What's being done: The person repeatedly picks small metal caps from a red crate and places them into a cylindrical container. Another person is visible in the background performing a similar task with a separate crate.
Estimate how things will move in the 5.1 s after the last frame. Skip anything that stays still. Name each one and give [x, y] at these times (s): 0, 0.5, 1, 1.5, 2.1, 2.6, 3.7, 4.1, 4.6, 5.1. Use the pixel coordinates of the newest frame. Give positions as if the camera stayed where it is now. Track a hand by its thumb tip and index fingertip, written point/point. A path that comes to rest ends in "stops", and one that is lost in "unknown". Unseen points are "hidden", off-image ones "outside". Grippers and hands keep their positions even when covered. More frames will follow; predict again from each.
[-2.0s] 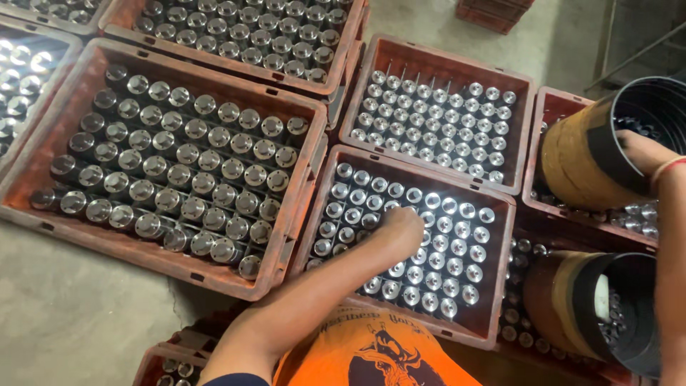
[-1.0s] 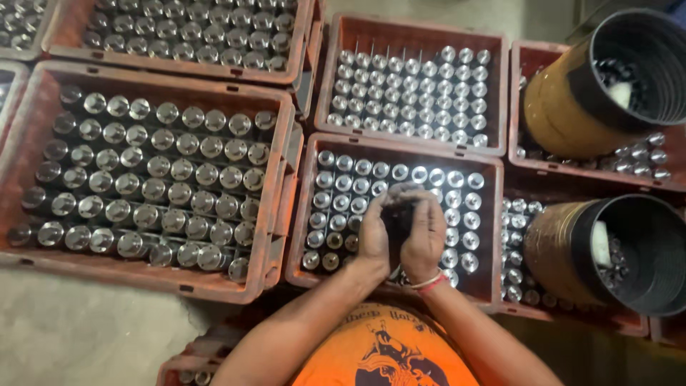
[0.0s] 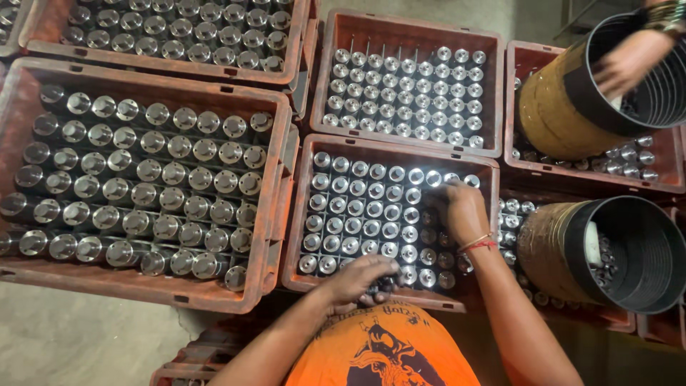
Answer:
handful of small dark metal caps: [382, 285] [379, 278] [384, 292] [378, 280] [378, 275] [373, 270] [371, 272] [372, 271] [376, 279] [379, 284]
left hand: [395, 265]/[398, 281] [390, 262]/[393, 276] [393, 280]/[396, 290] [396, 285]/[395, 288] [391, 278]/[393, 277] [390, 274]/[385, 279] [385, 282]/[387, 279] [384, 279]/[381, 272] [386, 281]/[388, 288] [375, 292]/[389, 289]
right hand: [437, 201]/[434, 194] [414, 226]/[414, 212] [450, 207]/[444, 198] [457, 204]/[461, 198] [388, 293]/[387, 269] [406, 259]/[410, 252] [445, 219]/[436, 206] [387, 287]/[387, 266] [418, 236]/[412, 232] [393, 294]/[377, 270]

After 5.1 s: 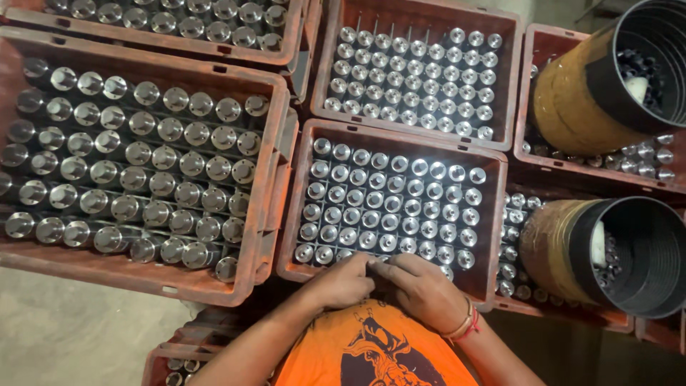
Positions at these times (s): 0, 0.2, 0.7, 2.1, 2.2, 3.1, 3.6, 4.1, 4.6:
handful of small dark metal caps: [374, 274] [371, 273] hidden [348, 268] [346, 268] [334, 272] [328, 286] [327, 280] [322, 289]
left hand: [370, 282]/[384, 280] [365, 282]/[383, 281] [376, 277]/[389, 275] [360, 268]/[358, 266] [359, 268]/[358, 267] [351, 275]/[355, 273] [338, 283]/[349, 277] [337, 277]/[345, 268] [334, 287]/[336, 284]
right hand: [388, 287]/[372, 263] [394, 286]/[374, 264] [432, 237]/[429, 226] [361, 280]/[365, 271] [364, 275]/[367, 267] [353, 275]/[347, 261] [356, 237]/[365, 226] [350, 247]/[344, 236] [362, 256]/[364, 246]

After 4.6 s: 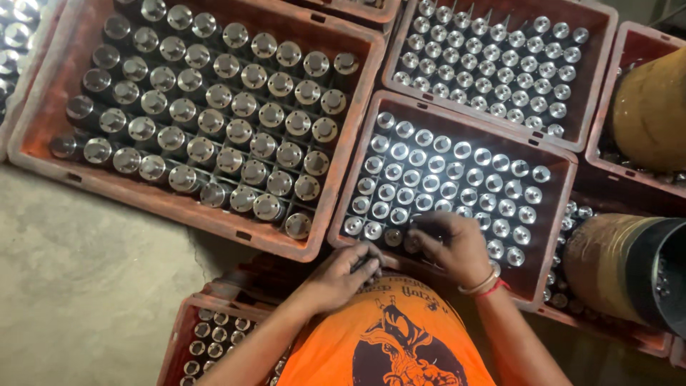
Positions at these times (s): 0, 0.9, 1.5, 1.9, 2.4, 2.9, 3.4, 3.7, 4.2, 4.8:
handful of small dark metal caps: [364, 264] [347, 262] [347, 277] [343, 270] [342, 262] [341, 265] [339, 269] [341, 261] [362, 272] [366, 264]
left hand: [377, 263]/[378, 261] [360, 264]/[353, 248] [355, 280]/[357, 277] [357, 272]/[356, 271] [358, 259]/[364, 255] [353, 259]/[355, 265] [358, 266]/[357, 276] [359, 258]/[360, 257] [370, 268]/[372, 273] [380, 265]/[395, 263]
right hand: [412, 236]/[414, 227] [366, 285]/[360, 264] [382, 241]/[377, 226] [365, 240]/[373, 234] [357, 275]/[352, 255] [367, 256]/[368, 244] [343, 237]/[350, 228] [364, 276]/[349, 249] [431, 246]/[429, 233] [404, 261]/[410, 248]

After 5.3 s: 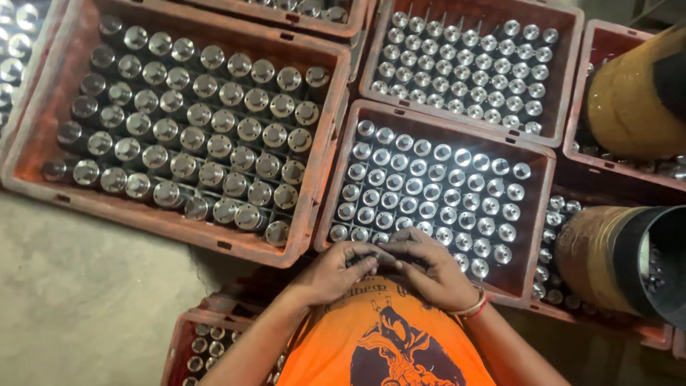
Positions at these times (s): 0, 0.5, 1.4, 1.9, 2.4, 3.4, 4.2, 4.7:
handful of small dark metal caps: [359, 261] [365, 261] [362, 253] [378, 259] [380, 251] [394, 265] [392, 260] [388, 268]
left hand: [375, 264]/[389, 264] [381, 264]/[390, 270] [382, 256]/[380, 260] [386, 241]/[390, 258] [396, 251]/[392, 249] [394, 261]/[398, 266] [393, 271]/[402, 226] [393, 274]/[396, 274]
right hand: [398, 267]/[383, 246] [420, 246]/[418, 233] [401, 251]/[414, 233] [422, 260]/[421, 244] [408, 264]/[418, 252] [450, 244]/[448, 239] [401, 280]/[400, 259] [459, 258]/[463, 246]

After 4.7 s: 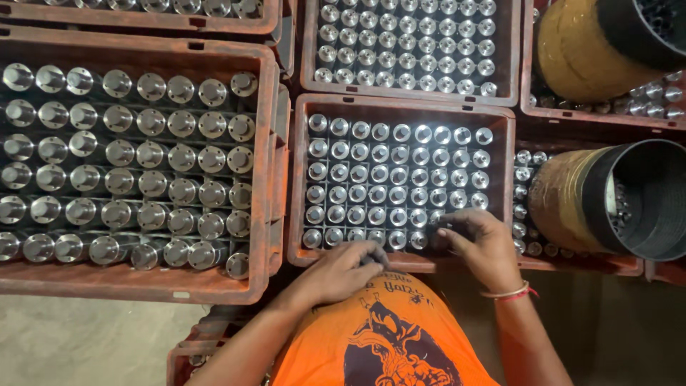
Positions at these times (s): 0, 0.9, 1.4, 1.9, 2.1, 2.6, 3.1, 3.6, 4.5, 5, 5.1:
handful of small dark metal caps: [370, 261] [365, 247] [364, 250] [344, 245] [343, 235] [376, 246] [371, 247] [375, 257] [390, 251] [384, 248] [385, 248]
left hand: [376, 266]/[379, 264] [375, 247]/[374, 248] [374, 254]/[372, 250] [353, 248]/[354, 240] [351, 236]/[351, 232] [377, 254]/[372, 235] [381, 248]/[376, 238] [381, 248]/[385, 257] [405, 261]/[401, 241] [393, 251]/[393, 253] [398, 252]/[395, 255]
right hand: [438, 236]/[440, 223] [435, 244]/[434, 234] [559, 171]/[558, 168] unknown

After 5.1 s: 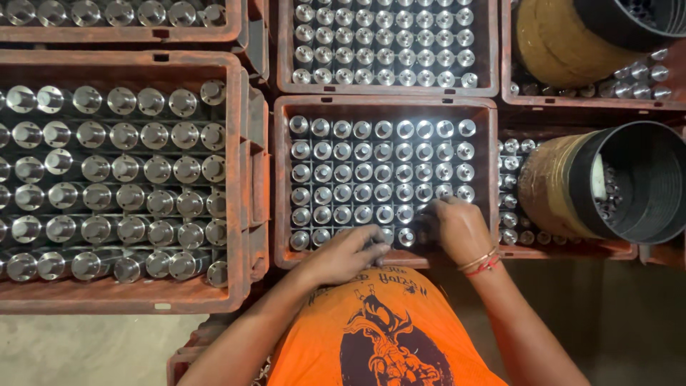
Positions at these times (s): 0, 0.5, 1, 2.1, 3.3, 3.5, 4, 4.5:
left hand: [386, 248]/[384, 251] [394, 259]/[379, 264] [386, 254]/[383, 254] [368, 239]/[376, 232] [372, 254]/[379, 252] [362, 250]/[374, 250] [381, 240]/[380, 204] [376, 252]/[382, 251]
right hand: [430, 215]/[433, 210] [399, 259]/[401, 245] [429, 241]/[430, 236] [458, 167]/[456, 169] [439, 201]/[438, 189] [452, 196]/[450, 192] [386, 256]/[386, 229] [458, 219]/[449, 209]

